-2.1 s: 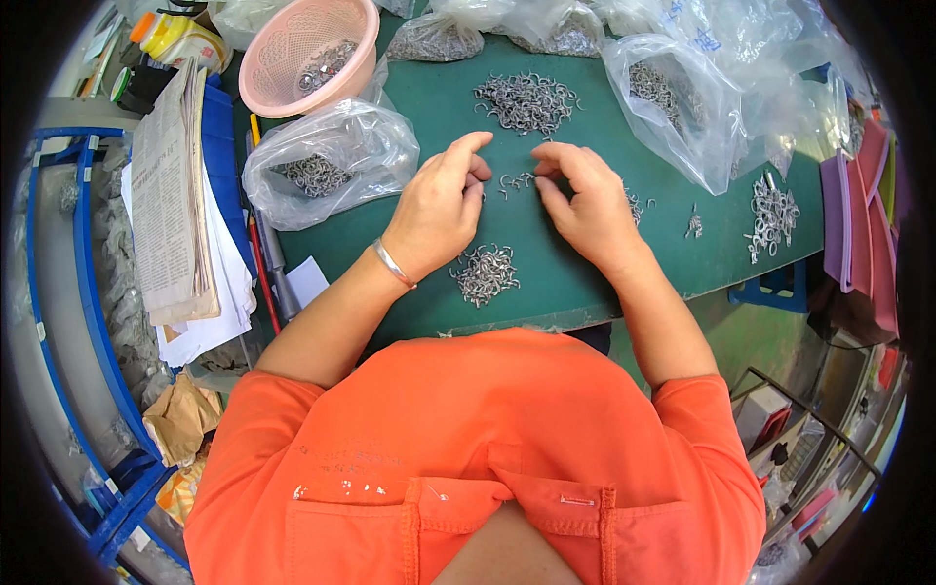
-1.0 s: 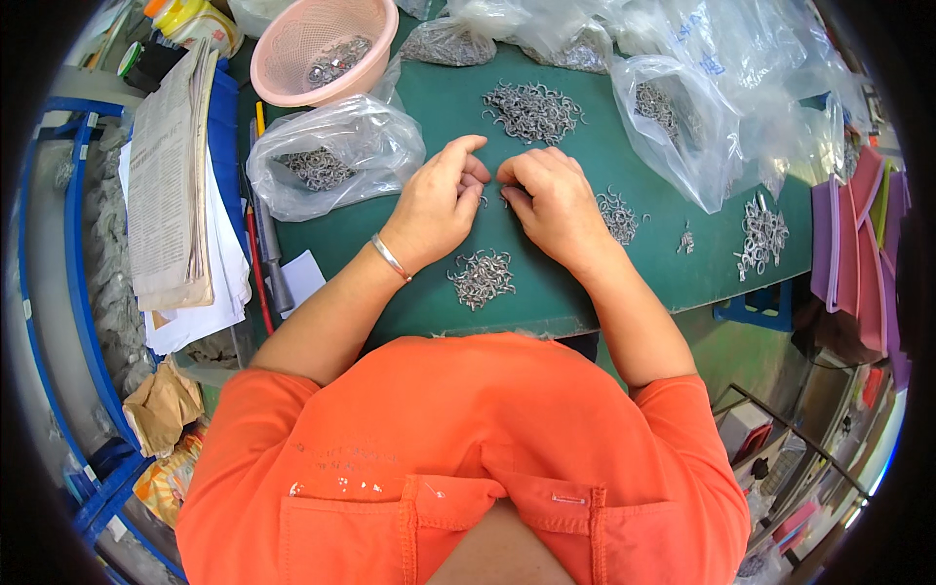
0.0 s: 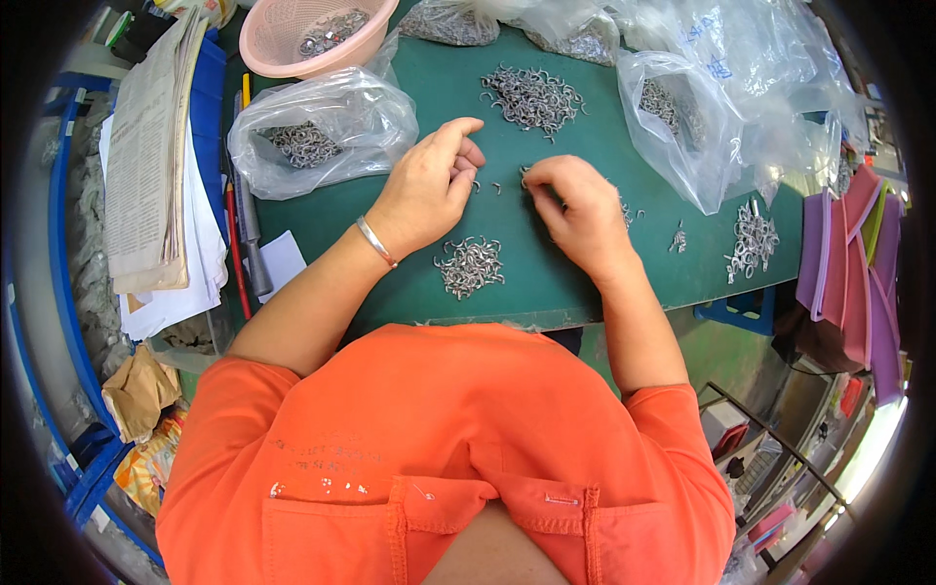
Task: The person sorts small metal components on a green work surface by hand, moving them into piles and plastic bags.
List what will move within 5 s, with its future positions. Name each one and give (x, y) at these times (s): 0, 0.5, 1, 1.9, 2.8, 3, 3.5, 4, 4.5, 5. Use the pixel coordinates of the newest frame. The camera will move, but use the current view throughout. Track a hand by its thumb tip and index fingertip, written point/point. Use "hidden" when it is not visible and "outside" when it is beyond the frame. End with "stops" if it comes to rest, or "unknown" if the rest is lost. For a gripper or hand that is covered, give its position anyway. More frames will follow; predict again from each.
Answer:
small bunch of metal hooks: hidden hidden hidden hidden hidden hidden (512, 155) (494, 170) stops
left hand: (465, 171)/(478, 125) (464, 170)/(478, 125) (444, 179)/(463, 131) (439, 173)/(455, 133) (465, 198)/(499, 166) (441, 229)/(476, 200) (493, 157)/(514, 107) (281, 294)/(256, 287) (252, 314)/(241, 309) (239, 324)/(228, 322)
right hand: (538, 188)/(537, 179) (566, 202)/(560, 194) (561, 166)/(548, 149) (472, 193)/(470, 183) (510, 232)/(492, 200) (500, 266)/(476, 244) (544, 175)/(517, 145) (547, 178)/(512, 159) (527, 178)/(502, 157) (530, 176)/(514, 153)

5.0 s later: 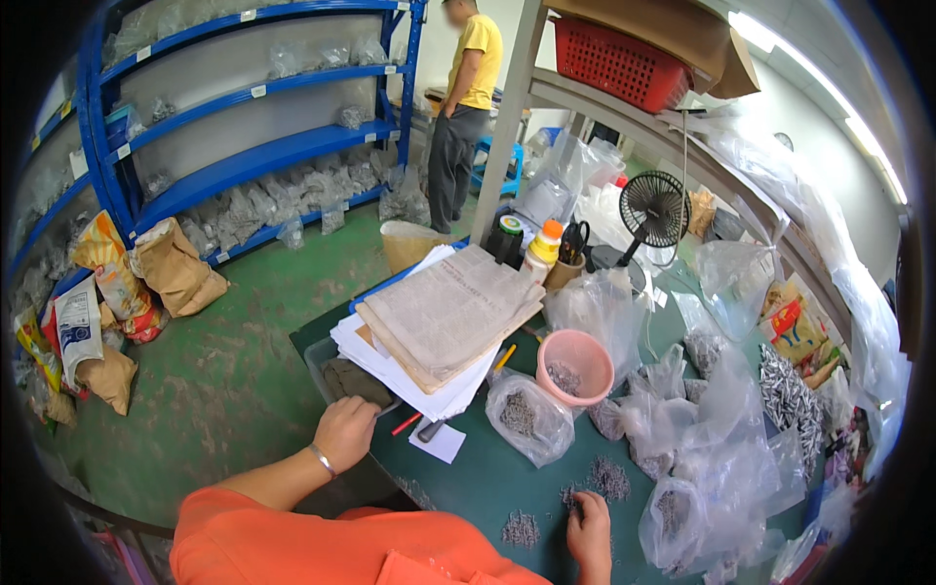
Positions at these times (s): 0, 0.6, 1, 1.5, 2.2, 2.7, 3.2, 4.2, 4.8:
left hand: (371, 421)/(374, 413) (464, 443)/(467, 441) (548, 488)/(565, 484) (548, 500)/(575, 492) (537, 501)/(558, 486) (547, 516)/(551, 513) (552, 504)/(557, 499) (547, 499)/(557, 488) (543, 517)/(554, 505)
right hand: (575, 512)/(577, 497) (584, 508)/(585, 492) (579, 528)/(586, 509) (581, 526)/(586, 511) (559, 517)/(565, 508) (584, 546)/(588, 539) (548, 536)/(552, 531) (538, 526)/(544, 522) (549, 524)/(555, 519)

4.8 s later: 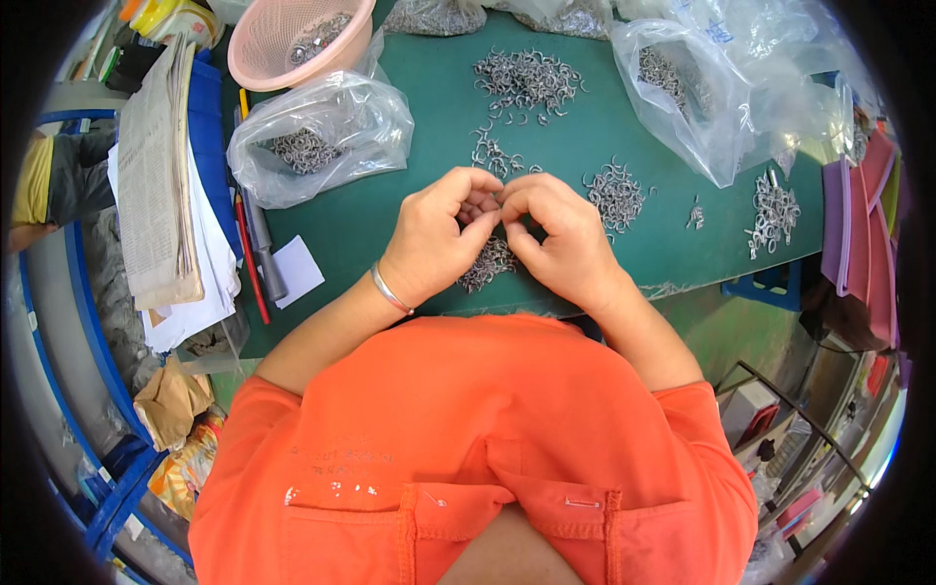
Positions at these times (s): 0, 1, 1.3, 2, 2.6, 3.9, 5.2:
left hand: (497, 212)/(494, 186) (481, 195)/(485, 189) (480, 195)/(486, 187) (479, 195)/(485, 187) (497, 187)/(502, 170) (469, 180)/(475, 165) (470, 186)/(487, 170)
right hand: (512, 220)/(511, 212) (575, 174)/(573, 164) (543, 179)/(543, 169) (537, 178)/(537, 168) (530, 200)/(530, 194) (505, 216)/(498, 211) (552, 181)/(535, 143)

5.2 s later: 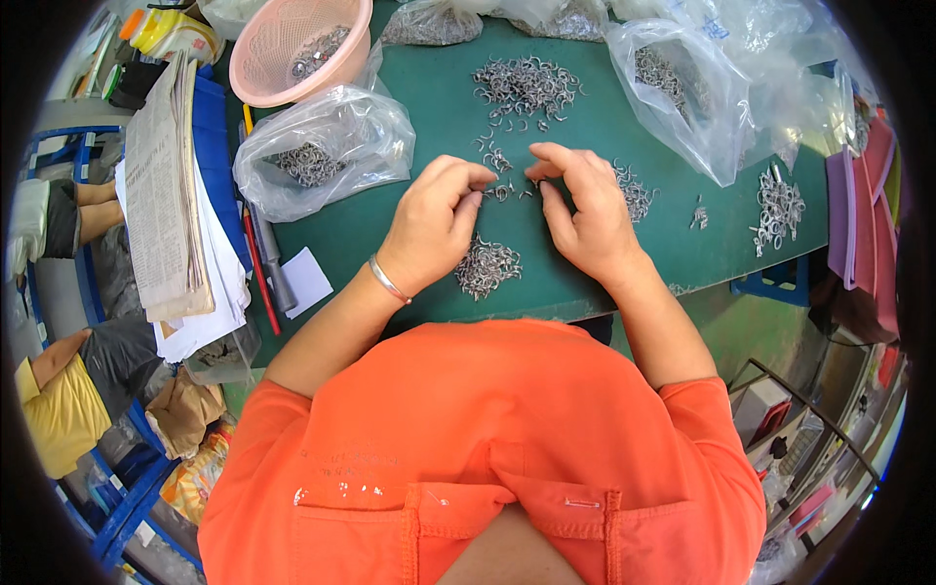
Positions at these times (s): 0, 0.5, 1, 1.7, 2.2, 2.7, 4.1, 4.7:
left hand: (473, 194)/(489, 178) (460, 193)/(480, 167) (464, 195)/(472, 171) (471, 196)/(469, 179) (477, 205)/(479, 172) (478, 200)/(484, 192) (474, 199)/(478, 189) (476, 223)/(485, 213)
right hand: (553, 186)/(534, 149) (521, 200)/(509, 181) (523, 200)/(513, 191) (518, 219)/(516, 211) (600, 194)/(595, 183) (542, 178)/(539, 172) (539, 212)/(538, 206) (516, 234)/(508, 228)

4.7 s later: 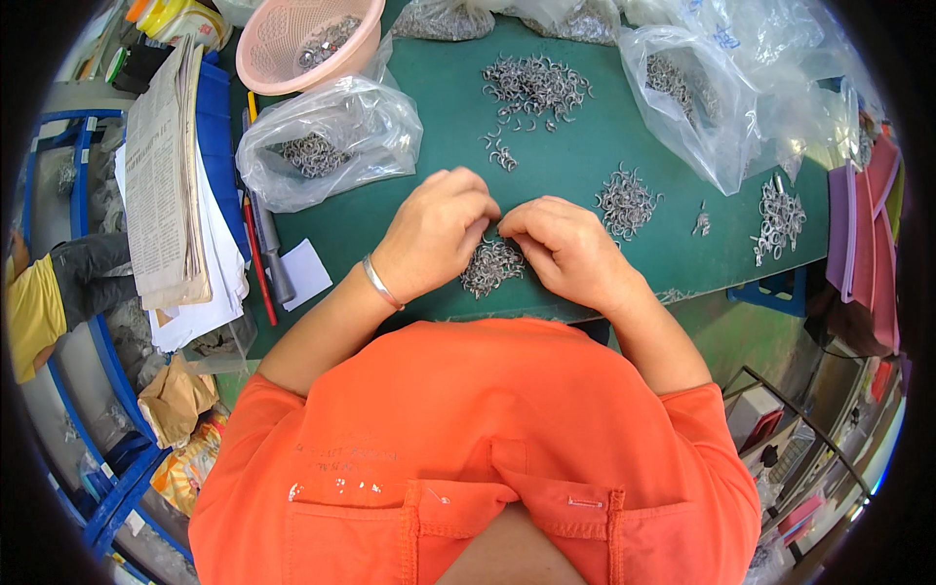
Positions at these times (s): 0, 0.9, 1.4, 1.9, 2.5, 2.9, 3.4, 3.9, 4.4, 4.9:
left hand: (480, 220)/(490, 210) (476, 172)/(482, 138) (493, 163)/(486, 156) (500, 160)/(490, 152) (482, 172)/(486, 165) (510, 178)/(514, 167) (477, 162)/(485, 147) stops
right hand: (520, 233)/(513, 226) (522, 179)/(521, 172) (543, 160)/(531, 153) (519, 147)/(510, 141) (631, 199)/(624, 190) (547, 185)/(542, 175) (532, 185)/(529, 173) (514, 176)/(512, 169) (516, 177)/(508, 165) (534, 159)/(531, 150)

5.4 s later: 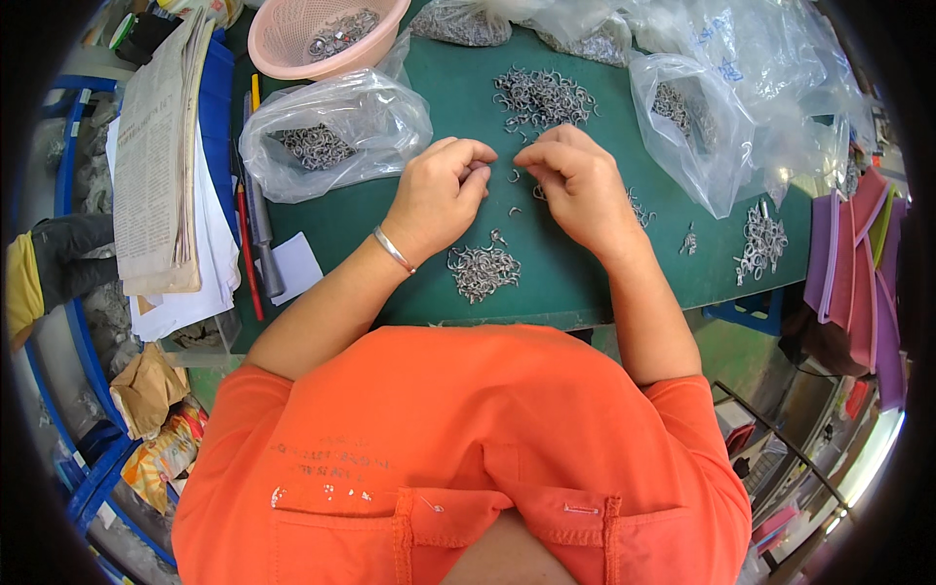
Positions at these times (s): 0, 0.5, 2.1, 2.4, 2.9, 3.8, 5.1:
left hand: (477, 170)/(486, 156) (480, 169)/(487, 157) (505, 204)/(504, 191) (501, 199)/(500, 193) (487, 199)/(491, 191) (472, 196)/(483, 176) (482, 183)/(490, 144)
right hand: (530, 167)/(522, 160) (568, 180)/(564, 170) (565, 209)/(561, 196) (537, 200)/(533, 187) (553, 199)/(548, 185) (555, 170)/(526, 141) (516, 169)/(510, 160)

